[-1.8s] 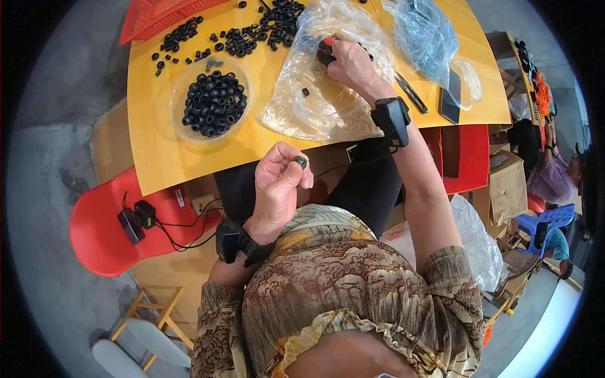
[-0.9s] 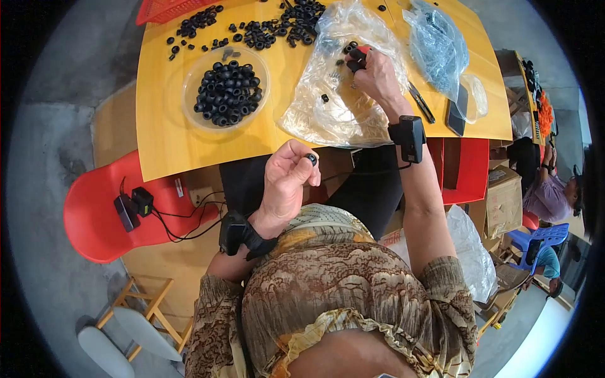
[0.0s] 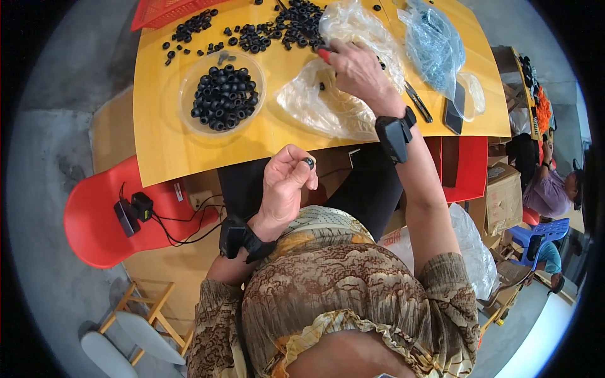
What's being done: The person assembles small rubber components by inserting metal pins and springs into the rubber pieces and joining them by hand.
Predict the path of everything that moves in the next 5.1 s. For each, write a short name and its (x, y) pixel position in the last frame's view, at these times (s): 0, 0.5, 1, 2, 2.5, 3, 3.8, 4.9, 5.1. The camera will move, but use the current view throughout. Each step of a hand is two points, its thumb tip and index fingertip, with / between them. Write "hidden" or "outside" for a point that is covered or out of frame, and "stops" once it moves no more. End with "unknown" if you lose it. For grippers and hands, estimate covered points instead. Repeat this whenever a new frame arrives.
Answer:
clear plastic bag: (342, 80) (356, 82) (361, 80) (360, 76) (364, 75) (367, 72) (363, 65) (370, 71) (370, 71)
handful of black rubber parts: (304, 33) (304, 33) (304, 33) (304, 33) (304, 33) (304, 33) (289, 26) (293, 32) (294, 32)
right hand: (340, 64)/(325, 54) (355, 69)/(354, 65) (349, 68)/(350, 62) (305, 68)/(313, 50) (310, 74)/(325, 45) (295, 60)/(323, 30) (282, 47)/(309, 15) (293, 55)/(300, 46) (294, 56)/(299, 48)

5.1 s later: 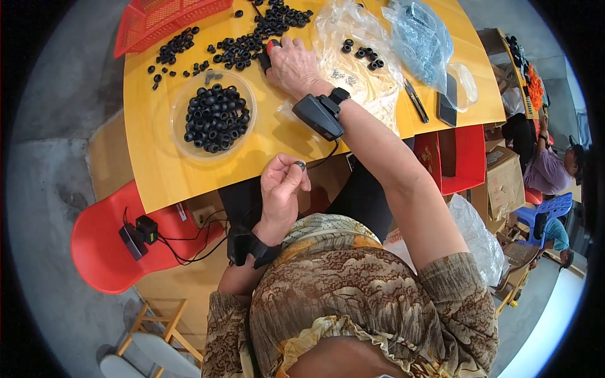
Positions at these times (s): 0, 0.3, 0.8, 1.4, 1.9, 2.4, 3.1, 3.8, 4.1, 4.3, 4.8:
clear plastic bag: (352, 74) (350, 73) (346, 71) (338, 82) (340, 90) stops
black rubber bead with spring: (300, 165) (295, 167) (288, 170) (280, 165) (323, 101) (293, 115) (279, 128) (288, 141) (297, 152) (311, 161) (323, 180)
small black plunger piece: hidden hidden hidden hidden hidden hidden (346, 99) (346, 99) (353, 110) (352, 149) (340, 180)
handful of black rubber parts: (268, 45) (265, 47) (271, 55) (310, 43) (374, 68) (356, 85) (340, 86) stops
right hand: (274, 67)/(279, 58) (272, 67)/(278, 59) (269, 48)/(279, 42) (303, 21)/(296, 21) (367, 63)/(363, 69) (351, 69)/(362, 68) (364, 98)/(364, 93) (362, 94)/(361, 87) (359, 118)/(359, 106) (359, 155)/(354, 145) (345, 187)/(347, 179)

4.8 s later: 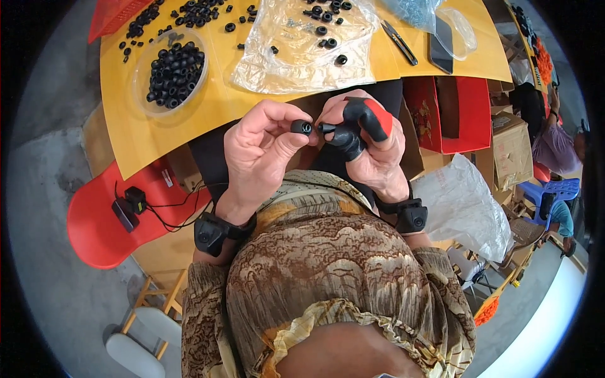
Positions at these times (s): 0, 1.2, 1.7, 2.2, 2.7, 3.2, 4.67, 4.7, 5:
black rubber bead with spring: (301, 127) (308, 139) (314, 141) (321, 147) (319, 153) (323, 147) (326, 155) stops
small black plunger piece: (326, 128) (323, 142) (331, 143) (337, 147) (332, 157) (336, 147) (337, 157) stops
left hand: (307, 134)/(304, 119) (312, 138)/(305, 133) (324, 147)/(310, 139) (328, 153)/(316, 145) (328, 154)/(313, 148) (335, 146)/(318, 148) (333, 156)/(327, 153) (332, 156)/(326, 152) (326, 152)/(325, 148)
right hand: (329, 134)/(332, 123) (334, 148)/(331, 128) (334, 153)/(334, 142) (351, 147)/(350, 139) (346, 159)/(347, 143) (343, 151)/(344, 147) (342, 163)/(345, 156) (337, 165)/(344, 156) (335, 163)/(342, 159)

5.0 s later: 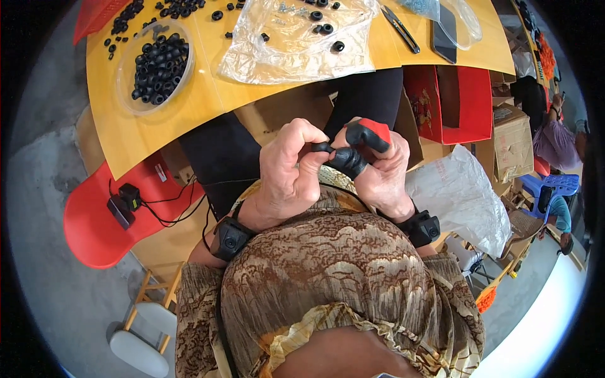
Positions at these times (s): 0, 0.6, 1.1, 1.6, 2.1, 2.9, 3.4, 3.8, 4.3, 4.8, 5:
black rubber bead with spring: (320, 147) (319, 142) (322, 145) (310, 136) (309, 131) (313, 140) (311, 139) (310, 139) (316, 145) (314, 148) (318, 150)
left hand: (322, 144)/(322, 141) (326, 146)/(324, 144) (328, 144)/(330, 143) (341, 149)/(335, 111) (344, 119)/(342, 115) (311, 137)/(324, 135) (312, 138)/(320, 134) (308, 139)/(319, 132) (314, 144)/(321, 136) (321, 153)/(319, 144) (325, 155)/(325, 148)
right hand: (333, 156)/(340, 152) (328, 152)/(335, 147) (331, 151)/(324, 147) (320, 150)/(309, 140) (316, 144)/(314, 131) (326, 144)/(316, 134) (326, 150)/(330, 139) (326, 148)/(328, 143) (334, 154)/(337, 147) (334, 165)/(335, 145) (329, 164)/(336, 149)

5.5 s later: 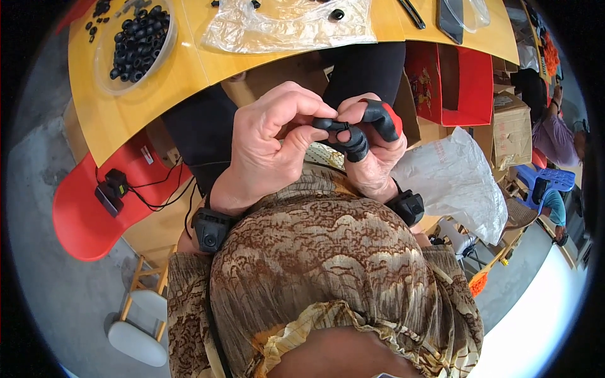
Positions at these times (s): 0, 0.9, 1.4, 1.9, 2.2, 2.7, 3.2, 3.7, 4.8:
black rubber bead with spring: (322, 124) (325, 123) (321, 118) (329, 124) (329, 124) (329, 128) (327, 134) (325, 141) (321, 145)
small black plunger piece: (340, 126) (342, 127) (336, 127) (346, 131) (348, 128) (346, 135) (338, 138) hidden hidden
left hand: (319, 122)/(331, 115) (322, 123)/(334, 115) (316, 117)/(329, 108) (333, 128)/(334, 117) (332, 130)/(334, 119) (326, 127)/(333, 120) (326, 132)/(331, 125) (324, 143)/(325, 137) (365, 184)/(358, 125)
right hand: (333, 137)/(343, 122) (334, 143)/(348, 125) (331, 147)/(340, 125) (343, 144)/(351, 129) (349, 135)/(352, 126) (341, 145)/(352, 132) (337, 147)/(345, 137) (334, 150)/(342, 146) (331, 162)/(318, 149)

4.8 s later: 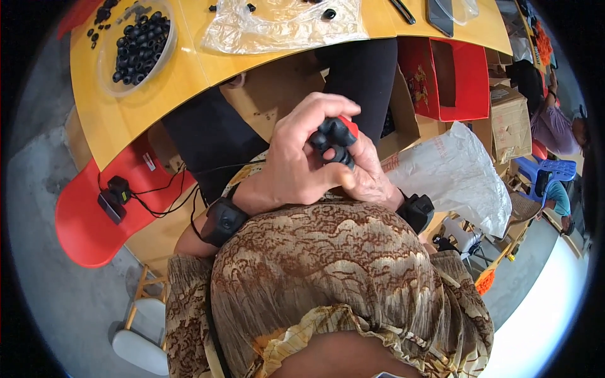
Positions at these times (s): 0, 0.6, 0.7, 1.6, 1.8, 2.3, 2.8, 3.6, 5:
black rubber bead with spring: (318, 140) (302, 114) (300, 111) hidden hidden hidden hidden hidden hidden
black rubber bead: (329, 14) (329, 14) (329, 14) (329, 14) (329, 14) hidden hidden hidden (249, 57)
left hand: (363, 176)/(353, 118) (330, 102)/(332, 105) (326, 101)/(328, 92) (250, 75)/(273, 76) (241, 75)/(263, 75) (233, 47)/(253, 47) (238, 15)/(248, 13) (254, 14)/(256, 4) (223, 58)/(251, 40)
right hand: (328, 156)/(315, 144) (315, 132)/(299, 113) (312, 122)/(298, 107) (431, 47)/(446, 35) (428, 28)/(447, 20) (342, 17)/(343, 3) (317, 14)/outside (312, 14)/outside (308, 15)/(306, 5)

